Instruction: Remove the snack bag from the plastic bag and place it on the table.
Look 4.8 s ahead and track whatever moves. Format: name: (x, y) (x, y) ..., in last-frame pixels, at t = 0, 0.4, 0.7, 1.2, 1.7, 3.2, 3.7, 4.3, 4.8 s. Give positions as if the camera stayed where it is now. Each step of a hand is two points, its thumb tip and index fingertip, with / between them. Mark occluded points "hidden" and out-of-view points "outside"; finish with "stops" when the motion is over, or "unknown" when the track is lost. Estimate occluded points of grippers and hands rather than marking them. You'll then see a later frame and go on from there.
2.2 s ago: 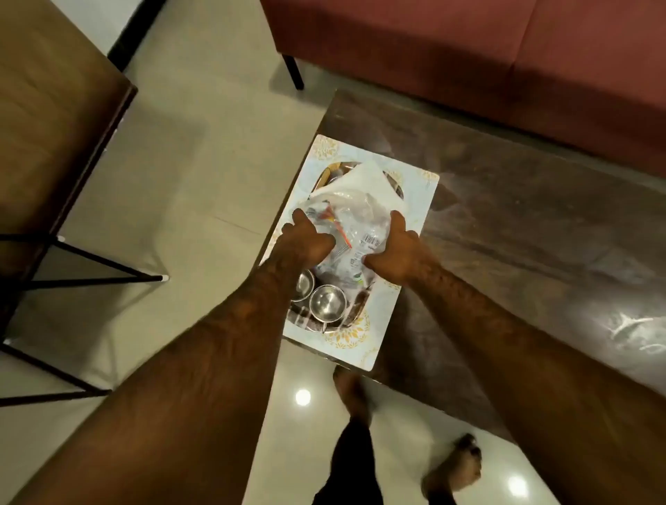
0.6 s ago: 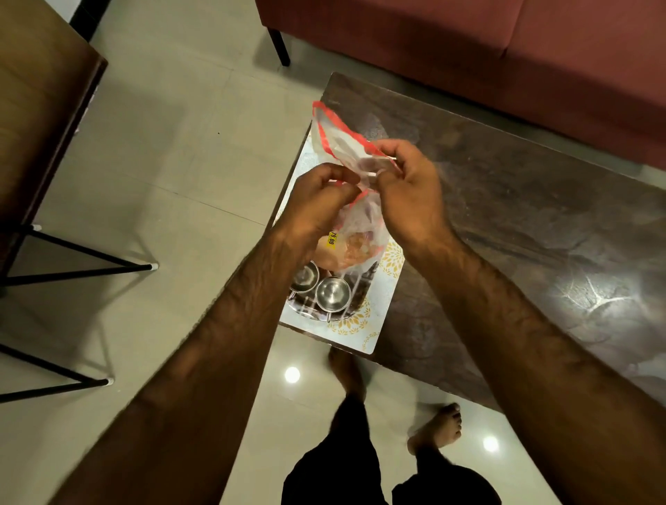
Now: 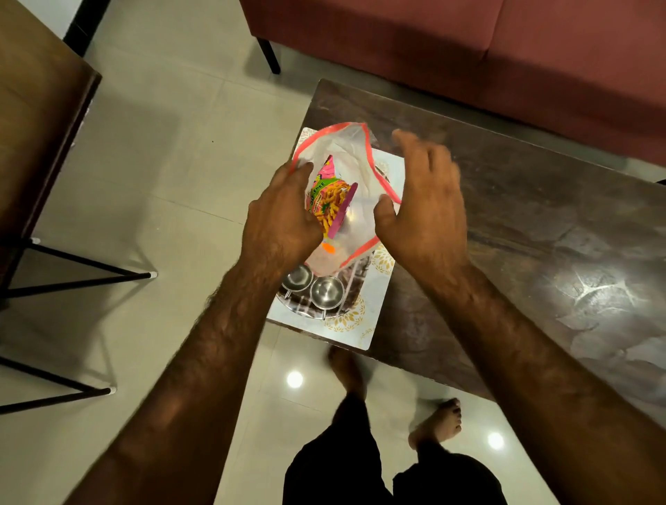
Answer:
clear plastic bag with red rim: (346, 196) (378, 206) (384, 211) (353, 213) (356, 212) (431, 240) (398, 234) (369, 208) (422, 241)
pink snack bag: (333, 200) (334, 207) (337, 207) (345, 208) (418, 208) hidden (431, 260) stops
orange snack bag: hidden hidden hidden hidden hidden (380, 233) (385, 224) (391, 211) (506, 308)
left hand: (315, 211)/(310, 165) (324, 227)/(345, 160) (324, 228)/(349, 174) (333, 227)/(333, 158) (348, 222)/(360, 159) (411, 272)/(433, 220) (352, 254)/(365, 195) (386, 260)/(378, 189) (408, 260)/(405, 200)
right hand: (386, 198)/(396, 140) (338, 233)/(346, 200) unknown

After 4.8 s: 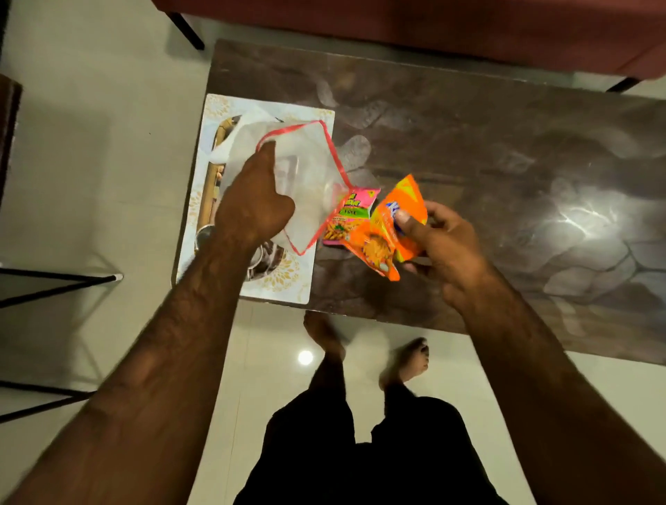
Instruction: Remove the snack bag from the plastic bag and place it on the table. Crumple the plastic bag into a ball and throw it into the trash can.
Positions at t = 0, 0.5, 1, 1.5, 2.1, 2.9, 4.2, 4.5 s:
clear plastic bag with red rim: (297, 179) (301, 205) (246, 184) (227, 136) (329, 184) outside outside outside
orange snack bag: (387, 229) (339, 256) stops
left hand: (283, 200)/(271, 140) (280, 226)/(277, 165) (213, 180)/(233, 115) (223, 95)/(217, 77) (338, 118)/(380, 114) outside outside outside
right hand: (393, 217)/(401, 209) (348, 253)/(345, 240) (287, 213)/(311, 130) (230, 114)/(218, 76) (325, 115)/(322, 94) outside outside outside

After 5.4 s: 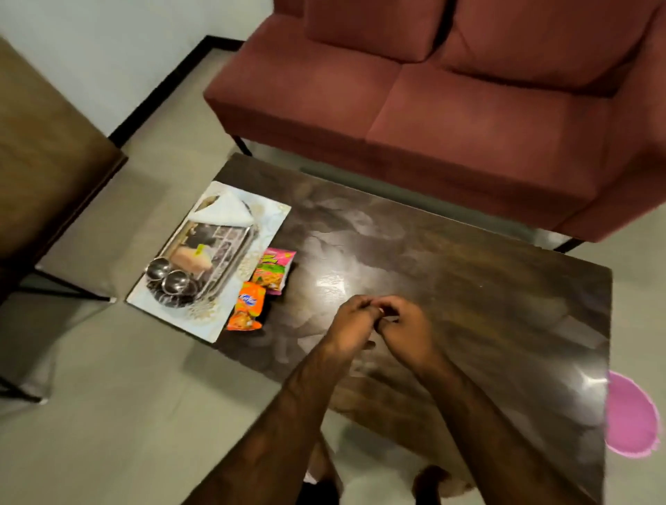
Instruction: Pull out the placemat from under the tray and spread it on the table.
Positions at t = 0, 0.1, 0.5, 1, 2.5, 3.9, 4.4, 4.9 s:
white and gold patterned placemat: (210, 260) (210, 260) (210, 260) (210, 260) (212, 256) (248, 216) hidden hidden
printed serving tray: (204, 253) (204, 253) (204, 253) (204, 253) (204, 254) (196, 249) (193, 250) (190, 252)
folded white napkin: (225, 210) (225, 210) (225, 210) (225, 210) (225, 210) (213, 208) (208, 209) (204, 209)
left hand: (377, 313)/(385, 306) (328, 306)/(337, 298) (206, 284)/(218, 280) (182, 250)/(191, 250) (182, 246)/(185, 246) (174, 242)/(181, 236) unknown
right hand: (380, 326)/(366, 309) (333, 320)/(321, 304) (213, 296)/(202, 284) (186, 261)/(183, 255) (235, 263)/(248, 259) (272, 226)/(281, 219) unknown

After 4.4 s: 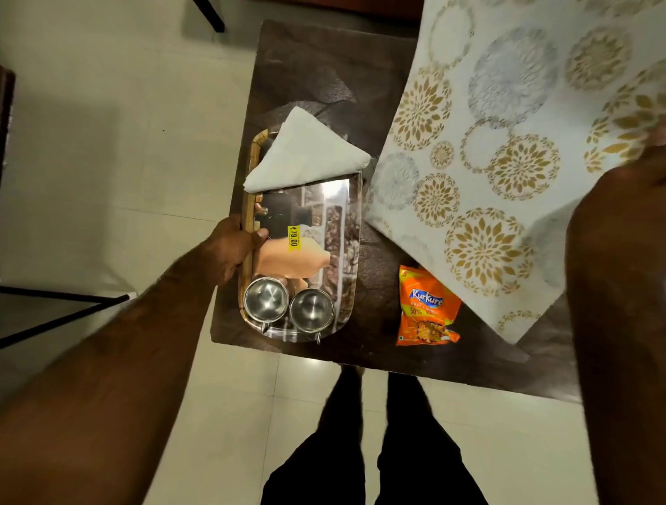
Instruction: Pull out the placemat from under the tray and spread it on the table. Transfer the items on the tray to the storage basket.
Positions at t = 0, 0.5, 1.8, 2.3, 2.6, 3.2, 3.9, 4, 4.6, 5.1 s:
white and gold patterned placemat: hidden hidden (605, 176) (658, 224) (599, 236) (583, 231) (598, 231) stops

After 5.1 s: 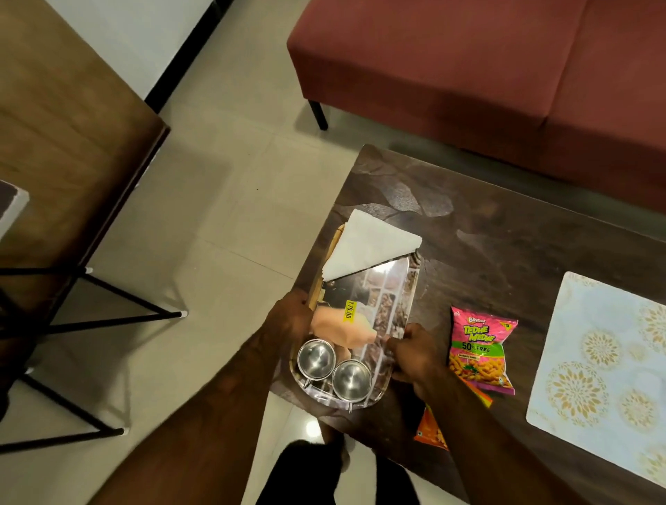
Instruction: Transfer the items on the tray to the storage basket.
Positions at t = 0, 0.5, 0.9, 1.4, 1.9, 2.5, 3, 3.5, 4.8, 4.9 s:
printed serving tray: (357, 312) (378, 320) (404, 328) stops
white plastic basket: hidden (334, 308) (323, 301) (313, 303) (319, 302) stops
folded white napkin: (367, 243) (392, 248) (419, 256) (419, 261) (422, 265) (430, 261) (433, 256) (334, 261) (329, 277) (329, 277)
small steel cup: (316, 359) (335, 367) (362, 374) (365, 373) (367, 373) (368, 373) (368, 373) (368, 373) (308, 315) (290, 308)
small steel cup: (352, 380) (372, 390) (399, 400) (401, 397) (401, 399) (402, 397) (402, 397) (402, 397) (364, 325) (333, 308)
left hand: (308, 309)/(311, 306) (316, 322)/(316, 314) (285, 302)/(284, 296) (272, 304)/(274, 292) (280, 302)/(276, 287) (398, 307)/(400, 285) (398, 285)/(402, 270) (303, 296)/(304, 276) (311, 340)/(306, 296) (296, 330)/(289, 292)
right hand: (385, 340)/(392, 334) (409, 348)/(407, 339) (437, 360)/(432, 349) (437, 357)/(433, 349) (437, 366)/(435, 369) (496, 350)/(513, 330) (472, 347)/(513, 324) (448, 333)/(463, 303) (340, 345)/(348, 301) (317, 329)/(327, 286)

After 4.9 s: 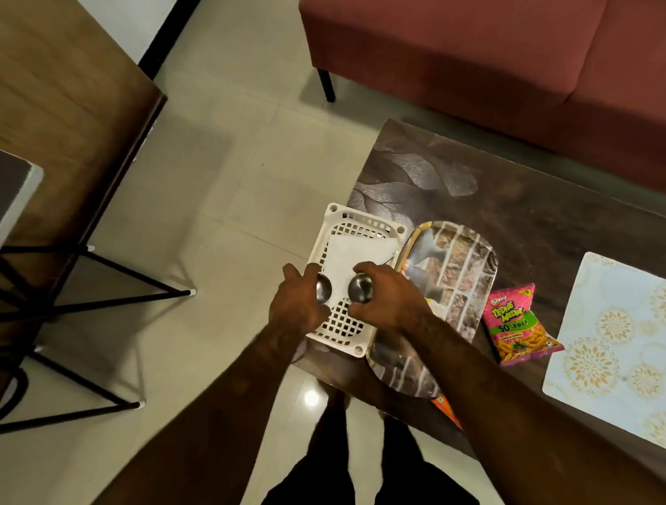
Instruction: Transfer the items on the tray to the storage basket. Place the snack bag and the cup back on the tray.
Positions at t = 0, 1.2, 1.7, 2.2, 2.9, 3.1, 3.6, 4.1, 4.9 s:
printed serving tray: (433, 308) (433, 308) (429, 308) (436, 318) (435, 326) stops
small steel cup: (317, 288) (303, 305) (303, 305) (303, 305) (303, 305) (304, 302) (317, 297) (456, 268) (463, 267)
small steel cup: (362, 288) (342, 301) (342, 301) (342, 301) (342, 301) (340, 300) (371, 289) (496, 293) (501, 293)
left hand: (325, 310)/(317, 272) (416, 396)/(404, 409) (397, 378)/(386, 378) (391, 384)/(391, 391) (338, 339)/(330, 333) (312, 328)/(298, 285) (335, 318)/(318, 288) (471, 291)/(463, 254) (449, 307)/(447, 278)
right hand: (350, 309)/(356, 267) (510, 316)/(526, 296) (503, 316)/(515, 293) (455, 285)/(454, 262) (405, 315)/(396, 276) (353, 325)/(345, 272) (369, 312)/(381, 265) (484, 307)/(507, 275) (496, 316)/(508, 278)

